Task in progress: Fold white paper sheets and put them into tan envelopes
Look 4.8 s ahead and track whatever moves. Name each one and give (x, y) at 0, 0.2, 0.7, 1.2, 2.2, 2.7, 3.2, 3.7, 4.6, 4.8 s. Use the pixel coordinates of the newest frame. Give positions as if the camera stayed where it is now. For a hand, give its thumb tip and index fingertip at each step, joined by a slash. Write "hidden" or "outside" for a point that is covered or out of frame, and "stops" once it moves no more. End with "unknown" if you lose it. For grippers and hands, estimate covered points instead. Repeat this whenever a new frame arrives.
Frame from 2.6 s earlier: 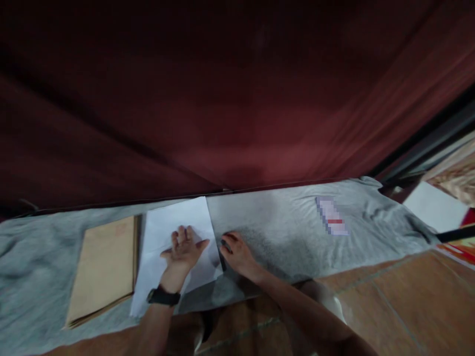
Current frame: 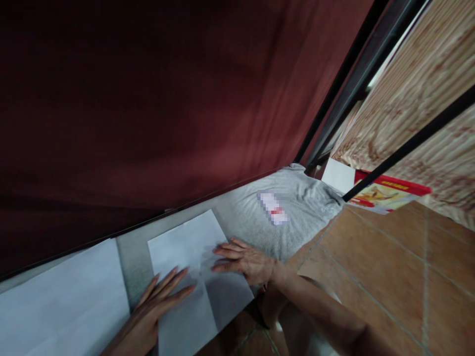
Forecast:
white paper sheet: (197, 280) (196, 275) (200, 281) (191, 260) (187, 250) (186, 249) (187, 251) (189, 249) stops
left hand: (165, 309)/(192, 287) (161, 300)/(185, 278) (177, 331)/(198, 305) (166, 292)/(165, 301) (165, 272)/(159, 285) (160, 269)/(154, 282) (161, 268)/(157, 279) (160, 269)/(158, 276) (162, 267)/(158, 274) (161, 267)/(152, 269)
right hand: (234, 282)/(214, 273) (233, 280)/(214, 277) (239, 281)/(220, 281) (221, 254)/(228, 260) unknown

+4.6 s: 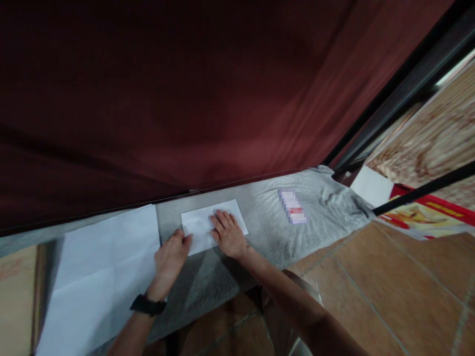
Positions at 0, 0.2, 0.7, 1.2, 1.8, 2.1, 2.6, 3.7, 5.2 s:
white paper sheet: (212, 225) (212, 226) (212, 227) (213, 226) (213, 226) (213, 225) (213, 227) (211, 205) (212, 239)
left hand: (188, 236)/(184, 241) (188, 236)/(180, 236) (219, 232)/(216, 217) (208, 235)/(201, 220) (205, 237)/(202, 221) (201, 239)/(194, 224) (215, 237)/(214, 221) unknown
right hand: (211, 233)/(211, 218) (211, 234)/(211, 219) (215, 232)/(213, 217) (228, 220)/(229, 208) (211, 228)/(211, 215) (223, 221)/(223, 208) (226, 220)/(227, 207) (237, 204)/(235, 204) (228, 263)/(222, 262)

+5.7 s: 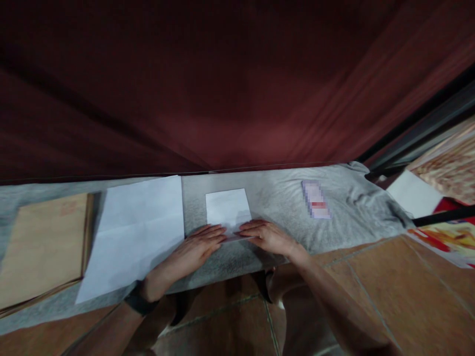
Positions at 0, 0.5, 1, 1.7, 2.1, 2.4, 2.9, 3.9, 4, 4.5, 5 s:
left hand: (218, 246)/(229, 240) (212, 224)/(212, 225) (209, 216)/(209, 218) (212, 217)/(208, 225) (212, 213)/(210, 220) (215, 224)/(216, 227) (205, 239)/(225, 230) (211, 213)/(207, 204) (210, 214)/(207, 205) (207, 216)/(204, 210) unknown
right hand: (247, 239)/(237, 237) (246, 219)/(247, 223) (244, 211)/(245, 215) (244, 210)/(245, 217) (243, 208)/(245, 214) (246, 219)/(243, 221) (252, 229)/(240, 226) (215, 225)/(216, 209) (214, 227)/(216, 209) (248, 212)/(251, 199) (224, 218)/(222, 206)

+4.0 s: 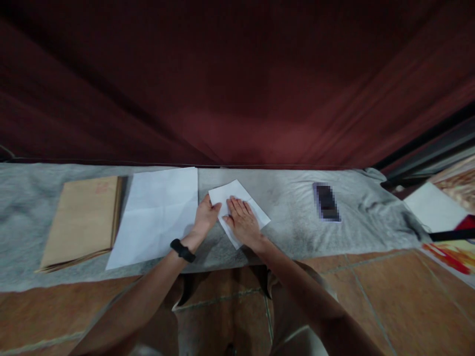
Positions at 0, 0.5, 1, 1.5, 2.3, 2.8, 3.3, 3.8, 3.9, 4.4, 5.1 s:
right hand: (225, 218)/(228, 202) (258, 208)/(262, 196) (235, 210)/(234, 199) (234, 217)/(232, 204) (251, 213)/(251, 200) (250, 212)/(250, 200) (238, 216)/(237, 202) (249, 212)/(251, 199) (250, 212)/(252, 199) (255, 209)/(257, 195) (248, 210)/(248, 197)

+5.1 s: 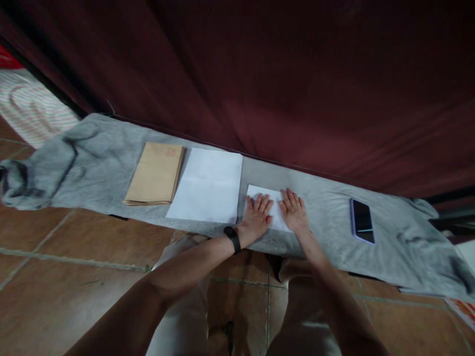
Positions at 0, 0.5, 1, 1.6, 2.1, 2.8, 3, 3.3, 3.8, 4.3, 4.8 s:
white paper sheet: (274, 209) (274, 209) (275, 204) (277, 197) (276, 199) (277, 203) (277, 203) (277, 200) stops
left hand: (271, 217)/(272, 203) (268, 215)/(264, 198) (270, 212)/(264, 194) (265, 215)/(276, 206) (261, 216)/(264, 215) (260, 210)/(259, 213) (260, 208)/(257, 212) (260, 199)/(255, 204) (259, 194)/(257, 198) stops
right hand: (281, 204)/(282, 192) (296, 202)/(299, 197) (299, 196)/(297, 199) (277, 216)/(269, 211) (291, 225)/(281, 221) (290, 218)/(289, 223) (289, 217)/(292, 225) (290, 208)/(289, 216) (288, 205)/(287, 210) (288, 204)/(288, 208) (290, 202)/(290, 206)

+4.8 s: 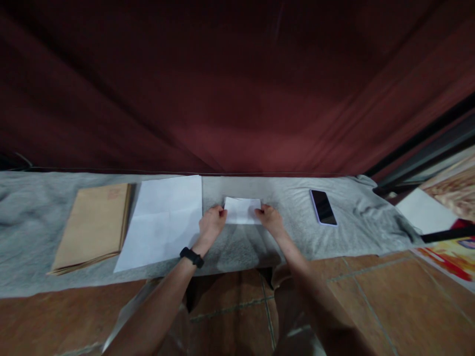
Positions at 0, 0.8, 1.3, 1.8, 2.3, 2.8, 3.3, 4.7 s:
left hand: (224, 212)/(224, 216) (224, 211)/(223, 213) (224, 210)/(224, 212) (224, 210)/(223, 212) (224, 210)/(223, 211) (236, 212)/(236, 204) (245, 217)/(241, 203) (240, 221)/(239, 207)
right hand: (257, 210)/(260, 214) (257, 209)/(264, 207) (242, 212)/(243, 202) (239, 216)/(243, 203) (238, 216)/(243, 203) (241, 217)/(243, 203) (246, 217)/(245, 204) (243, 214)/(243, 203)

